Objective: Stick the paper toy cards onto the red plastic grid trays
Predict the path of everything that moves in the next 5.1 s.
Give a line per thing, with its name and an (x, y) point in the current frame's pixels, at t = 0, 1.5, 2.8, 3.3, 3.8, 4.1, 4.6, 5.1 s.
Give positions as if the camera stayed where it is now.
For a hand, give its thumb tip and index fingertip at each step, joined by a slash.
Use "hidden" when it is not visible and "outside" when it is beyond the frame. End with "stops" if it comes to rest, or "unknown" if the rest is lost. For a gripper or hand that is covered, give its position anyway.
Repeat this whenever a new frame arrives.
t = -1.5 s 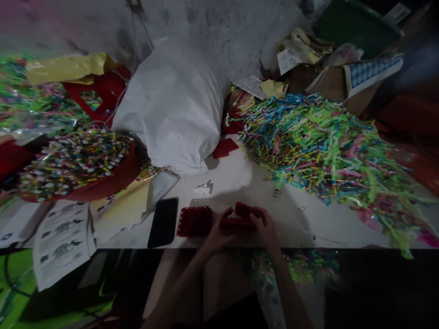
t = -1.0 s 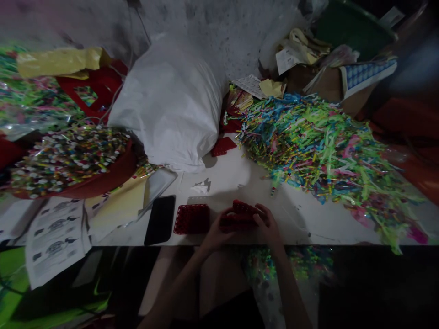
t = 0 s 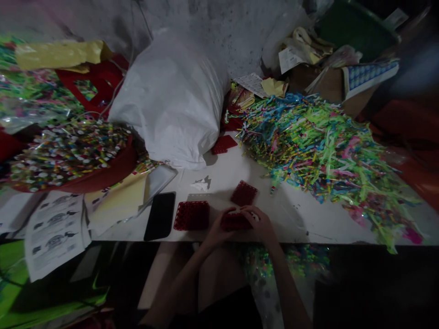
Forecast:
stack of red plastic grid trays: (237, 221) (239, 220) (239, 223) (206, 213) (198, 210) (197, 207) (200, 205) (210, 212)
left hand: (240, 231)/(236, 209) (239, 233)/(232, 214) (239, 235)/(227, 217) (191, 214)/(188, 201) (181, 209)/(181, 201) (183, 209)/(181, 200) (180, 221)/(178, 202) (204, 218)/(202, 207)
right hand: (246, 211)/(243, 211) (257, 208)/(252, 204) (249, 220)/(247, 214) (207, 208)/(209, 203) (195, 201)/(197, 202) (195, 199)/(197, 199) (207, 195)/(199, 197) (256, 200)/(248, 198)

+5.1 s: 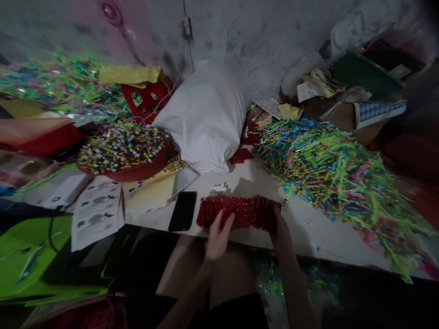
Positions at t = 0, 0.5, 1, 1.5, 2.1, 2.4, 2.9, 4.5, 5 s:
stack of red plastic grid trays: (232, 211) (214, 207) (213, 211) stops
red plastic grid tray: (264, 212) (264, 219) (268, 225) (250, 220) (256, 229) (249, 222) hidden hidden hidden
red plastic grid tray: hidden hidden hidden (276, 220) (281, 230) (278, 230) hidden hidden hidden
yellow sticker backing sheet: (150, 195) (150, 195) (150, 195) (150, 195) (150, 195) (150, 195) (150, 195) hidden (88, 254)
left hand: (232, 213)/(227, 205) (209, 205)/(201, 195) (255, 223)/(258, 222) (244, 234)/(253, 225) (250, 239)/(251, 226) (256, 238)/(256, 223) (150, 236)/(158, 233) unknown
right hand: (273, 206)/(265, 205) (270, 213)/(264, 213) (276, 217)/(273, 215) (275, 234)/(271, 223) (270, 241)/(272, 226) (270, 243)/(270, 228) (221, 210)/(221, 197) (148, 174)/(153, 171) (139, 200)/(137, 198)

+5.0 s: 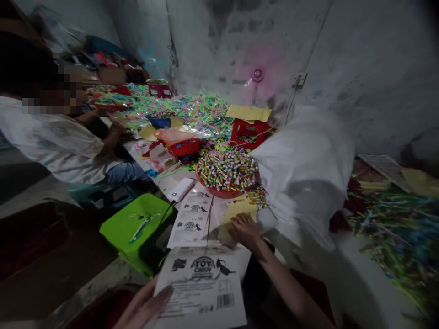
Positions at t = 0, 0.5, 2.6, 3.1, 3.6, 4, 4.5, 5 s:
yellow sticker backing sheet: (202, 283) outside outside (323, 297) (300, 254) stops
left hand: (164, 285)/(172, 273) outside unknown
right hand: (229, 228)/(227, 223) (365, 316)/(343, 268) outside unknown

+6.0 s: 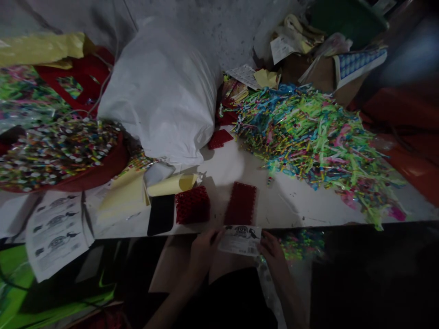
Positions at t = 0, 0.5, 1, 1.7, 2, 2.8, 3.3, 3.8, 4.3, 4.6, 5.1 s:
white printed toy card: (240, 240) (243, 216) (240, 216) (241, 216) (240, 216) (242, 217) (241, 216) (241, 216) (241, 215) (240, 215) (237, 214)
left hand: (223, 231)/(223, 236) (227, 209)/(228, 211) (225, 211)/(223, 202) (225, 211)/(226, 204) (223, 211)/(225, 204) (224, 216)/(228, 205) (225, 214)/(227, 204) (225, 213)/(227, 204) (226, 212)/(223, 203) (233, 216)/(225, 204) (230, 215)/(220, 204)
right hand: (259, 243)/(260, 232) (257, 223)/(256, 218) (254, 222)/(252, 213) (254, 222)/(250, 215) (253, 222)/(249, 214) (255, 221)/(250, 213) (255, 220)/(252, 210) (255, 220)/(252, 211) (254, 219)/(252, 210) (247, 221)/(251, 210) (255, 221)/(256, 213)

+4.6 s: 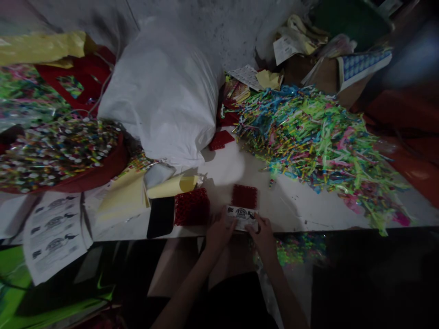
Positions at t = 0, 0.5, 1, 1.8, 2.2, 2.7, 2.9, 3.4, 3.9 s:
red plastic grid tray: (242, 217) (239, 216) (242, 219) (243, 228) (242, 234) (220, 240) (212, 246) (221, 238) (227, 235)
white printed toy card: (241, 218) (238, 217) (242, 221) (243, 231) (244, 239) (206, 248) (201, 258) (208, 251) hidden
left hand: (235, 219)/(226, 206) (231, 218)/(221, 206) (229, 220)/(223, 213) (223, 219)/(240, 216) (222, 219)/(226, 216) (212, 246)/(220, 217) unknown
right hand: (248, 224)/(253, 213) (256, 225)/(257, 216) (256, 221)/(255, 218) (261, 225)/(253, 222) (253, 236)/(253, 231) (224, 268)/(222, 248) (217, 271)/(219, 240) (217, 261)/(225, 229) (216, 248)/(229, 226)

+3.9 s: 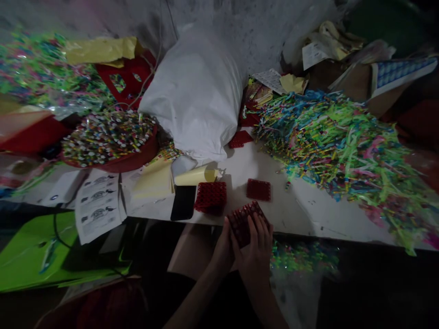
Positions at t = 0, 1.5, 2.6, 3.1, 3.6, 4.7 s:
red plastic grid tray: (248, 224) (259, 211) (256, 210) (257, 210) (257, 210) (248, 218)
yellow sticker backing sheet: (196, 175) (196, 175) (182, 167) (198, 204) (207, 205) (211, 222)
white printed toy card: hidden hidden hidden (199, 224) (209, 220) (191, 252)
left hand: (230, 216)/(249, 218) (167, 184)/(168, 183) (163, 171)/(161, 169) (169, 184)/(167, 185) (177, 190)/(179, 192) (187, 219)/(183, 244)
right hand: (236, 235)/(251, 216) (260, 221)/(269, 212) (266, 218)/(267, 208) unknown

